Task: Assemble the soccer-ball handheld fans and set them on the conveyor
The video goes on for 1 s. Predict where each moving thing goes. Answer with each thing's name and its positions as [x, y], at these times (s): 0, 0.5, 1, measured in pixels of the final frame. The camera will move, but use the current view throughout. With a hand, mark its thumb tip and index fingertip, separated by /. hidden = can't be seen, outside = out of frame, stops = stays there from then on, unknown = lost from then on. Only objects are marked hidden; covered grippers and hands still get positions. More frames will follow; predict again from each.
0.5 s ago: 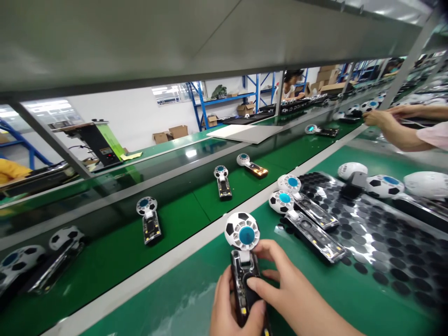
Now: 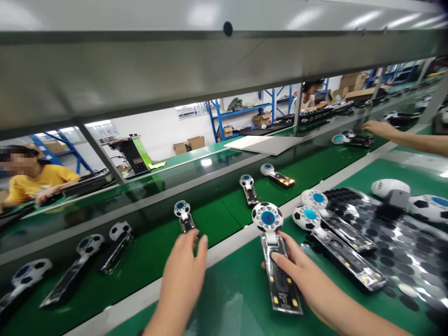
soccer-ball handheld fan: [277, 257] [255, 267] [272, 293]
soccer-ball handheld fan: [185, 217] [194, 217] [205, 219]
small black round pad: [276, 255] [256, 273] [282, 315]
left hand: [208, 240]/[205, 236] [206, 228]/[200, 224] [208, 218]/[211, 220]
right hand: [270, 251]/[269, 234] [262, 262]/[252, 242] [276, 312]/[265, 270]

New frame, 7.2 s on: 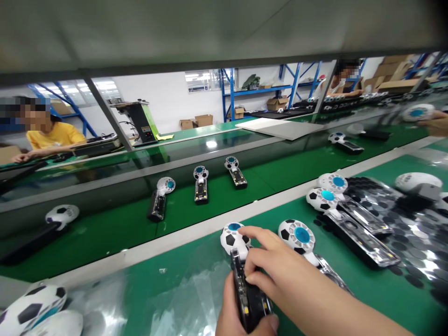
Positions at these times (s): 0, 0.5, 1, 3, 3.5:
soccer-ball handheld fan: [244, 275] [245, 268] [252, 198] [336, 243] [336, 243]
soccer-ball handheld fan: [201, 184] [201, 184] [201, 184] [262, 257] [262, 251]
right hand: [259, 270]/[252, 284] [257, 288]/[247, 234] [246, 191]/[249, 175] unknown

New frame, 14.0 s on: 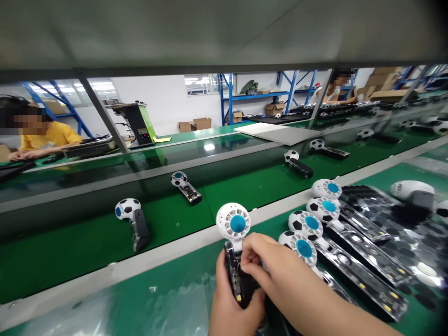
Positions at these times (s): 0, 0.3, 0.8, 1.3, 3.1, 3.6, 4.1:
white ball-shaped handheld fan: [238, 254] [238, 253] [234, 257] [254, 257] [291, 164] stops
soccer-ball handheld fan: [134, 223] [134, 223] [134, 223] [134, 223] [243, 270] [242, 261] [241, 260]
left hand: [256, 285]/[228, 249] [256, 284]/[228, 249] [259, 280]/[228, 249] [268, 295]/[236, 242] [226, 251]/[234, 246] stops
right hand: [253, 264]/[247, 266] [252, 263]/[247, 268] [251, 266]/[242, 277] [256, 271]/[244, 230] unknown

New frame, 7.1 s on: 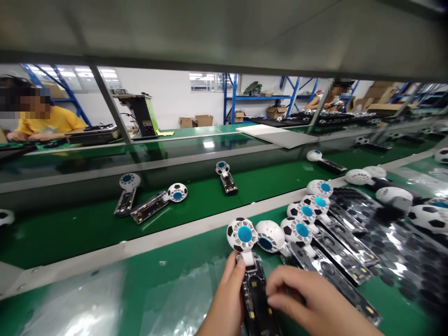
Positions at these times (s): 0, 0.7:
soccer-ball handheld fan: [251, 275] [249, 263]
right hand: [271, 302]/[271, 314] [265, 280]/[261, 286]

